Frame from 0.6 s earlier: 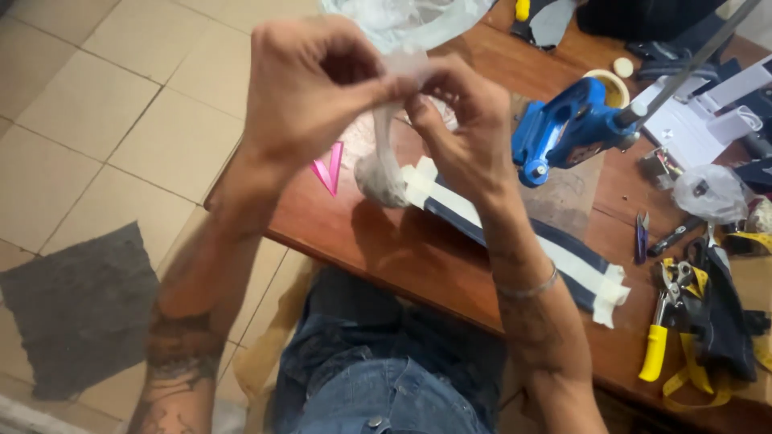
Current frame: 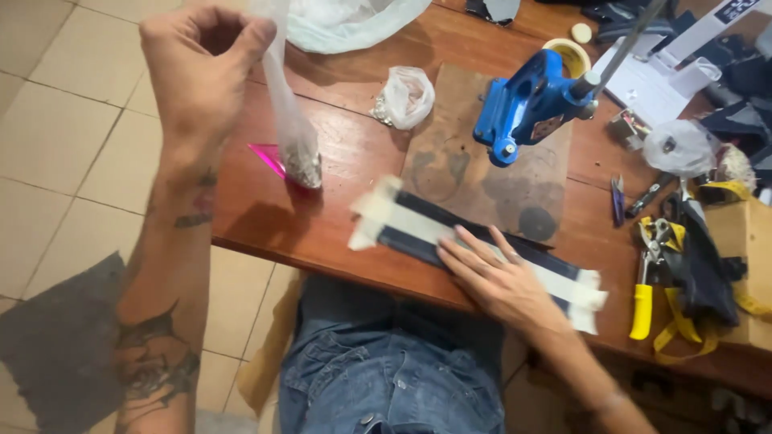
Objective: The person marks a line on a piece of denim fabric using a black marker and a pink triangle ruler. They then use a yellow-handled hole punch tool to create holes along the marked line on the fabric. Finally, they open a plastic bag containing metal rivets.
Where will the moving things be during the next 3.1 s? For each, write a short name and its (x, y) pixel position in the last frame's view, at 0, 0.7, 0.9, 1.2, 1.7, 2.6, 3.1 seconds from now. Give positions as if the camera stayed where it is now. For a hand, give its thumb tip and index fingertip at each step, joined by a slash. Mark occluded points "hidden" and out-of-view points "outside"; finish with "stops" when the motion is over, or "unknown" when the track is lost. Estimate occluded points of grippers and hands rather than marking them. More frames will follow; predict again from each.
long clear plastic bag of metal rivets: (292, 127) (326, 95) (310, 76) (304, 96) (325, 112) (320, 121) (309, 104)
denim strip with masking tape: (479, 256) (505, 268) stops
left hand: (275, 18)/(266, 28) (314, 13)/outside outside (284, 30)/outside (325, 117)/(311, 106) (302, 96)/(288, 86) (308, 91)/(277, 50)
right hand: (464, 272)/(439, 247) (357, 40)/outside outside (313, 56)/(315, 26) (348, 78)/(357, 76) (331, 95)/(339, 85) (335, 111)/(349, 58)

